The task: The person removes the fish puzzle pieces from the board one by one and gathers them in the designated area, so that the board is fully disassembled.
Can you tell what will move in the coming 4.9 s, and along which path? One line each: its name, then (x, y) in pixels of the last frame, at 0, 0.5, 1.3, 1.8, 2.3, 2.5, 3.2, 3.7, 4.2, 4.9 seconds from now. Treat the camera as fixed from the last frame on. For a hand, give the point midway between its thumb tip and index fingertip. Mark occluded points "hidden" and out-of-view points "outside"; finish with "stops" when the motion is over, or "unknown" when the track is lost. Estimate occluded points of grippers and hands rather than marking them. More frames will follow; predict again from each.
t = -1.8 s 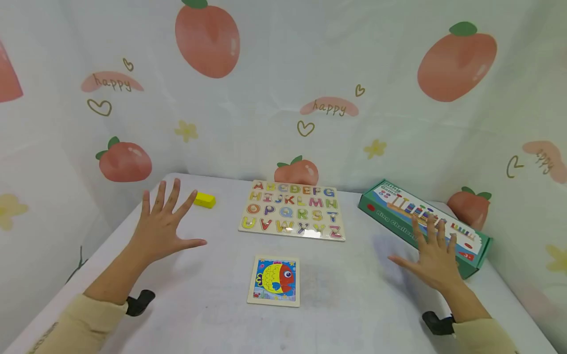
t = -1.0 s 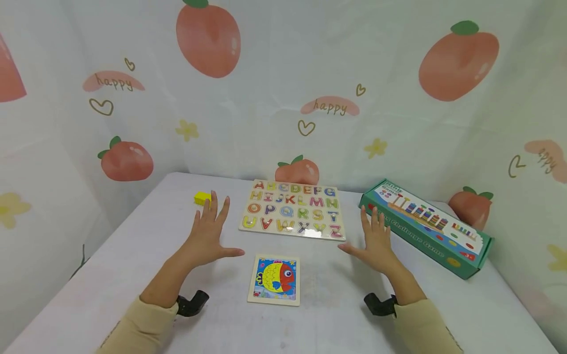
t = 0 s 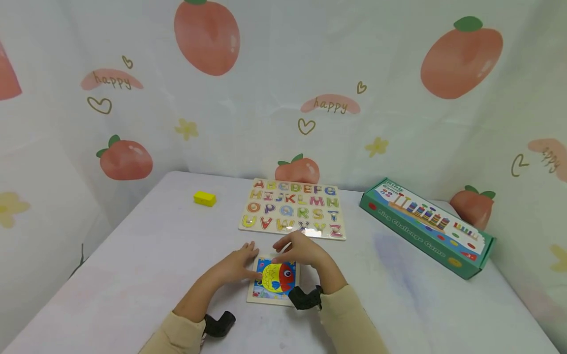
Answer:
blue corner puzzle piece with yellow patch: (264, 265) (264, 265) (263, 265) (263, 265) (264, 265) (263, 264) (264, 264) (283, 260) (310, 260) (316, 258)
right hand: (269, 256) (261, 266) (258, 267) (259, 267) (258, 267) (258, 266) (263, 260) (282, 256) (308, 254) (313, 259)

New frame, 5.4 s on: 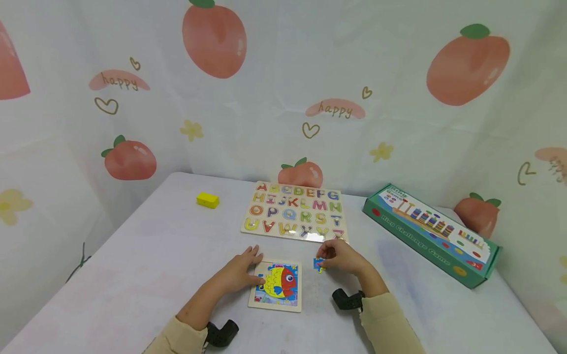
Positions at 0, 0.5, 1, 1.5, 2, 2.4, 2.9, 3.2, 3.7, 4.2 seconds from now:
yellow, red and blue edge puzzle piece: (277, 270) (277, 270) (277, 270) (277, 270) (278, 269) (277, 269) (277, 268) (280, 266) (311, 264) (330, 264)
right hand: (315, 264) (296, 262) (275, 270) (275, 273) (275, 272) (276, 268) (276, 265) (280, 263) (311, 260) (331, 261)

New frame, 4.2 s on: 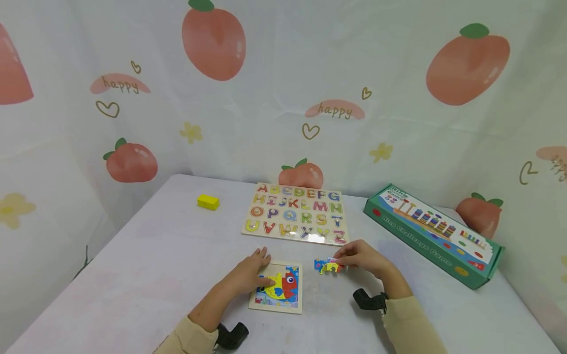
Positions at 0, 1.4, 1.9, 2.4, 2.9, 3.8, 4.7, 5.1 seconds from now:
right hand: (332, 262) (336, 266) (337, 263) (329, 258) (295, 266) (287, 274) stops

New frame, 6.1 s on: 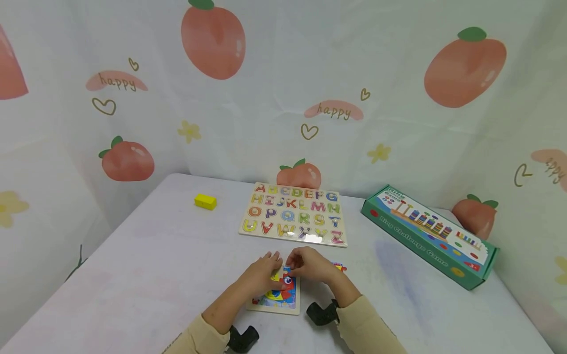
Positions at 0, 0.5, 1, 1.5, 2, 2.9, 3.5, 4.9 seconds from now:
blue and red fish-eye puzzle piece: (289, 275) (289, 275) (288, 275) (289, 275) (289, 274) (305, 270) (346, 267) (355, 270)
right hand: (285, 272) (285, 274) (285, 275) (284, 275) (283, 273) (303, 264) (343, 263) (351, 268)

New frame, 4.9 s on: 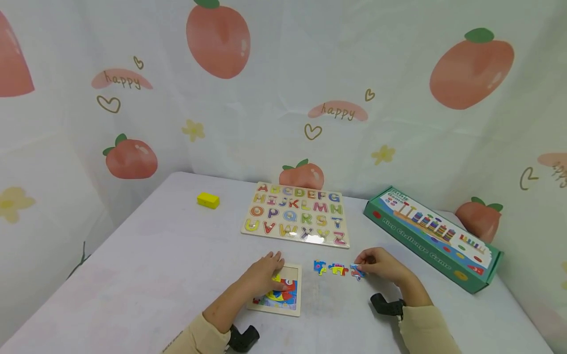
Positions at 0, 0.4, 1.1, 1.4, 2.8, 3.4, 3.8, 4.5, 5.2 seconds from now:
yellow and black fish-tail puzzle piece: hidden hidden (263, 284) (263, 284) (263, 283) (265, 280) (284, 278) (316, 284) (321, 284)
left hand: (283, 277) (283, 278) (264, 280) stops
right hand: (353, 269) (353, 269) (339, 259) (314, 262) (266, 283) (267, 279) (285, 277) (317, 282) (321, 283)

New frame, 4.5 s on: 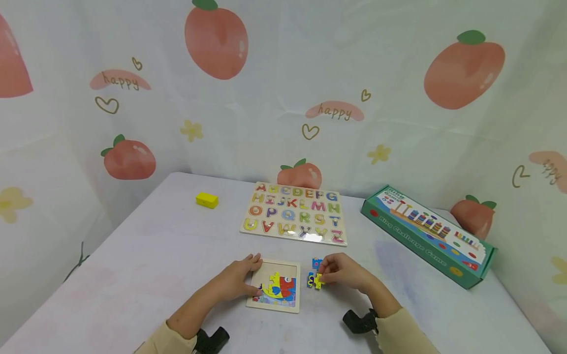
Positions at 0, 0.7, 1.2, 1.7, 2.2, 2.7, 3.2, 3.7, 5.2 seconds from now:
right hand: (316, 279) (320, 280) (320, 282) (319, 283) (303, 280) (277, 282) (274, 282) (274, 281) (280, 274)

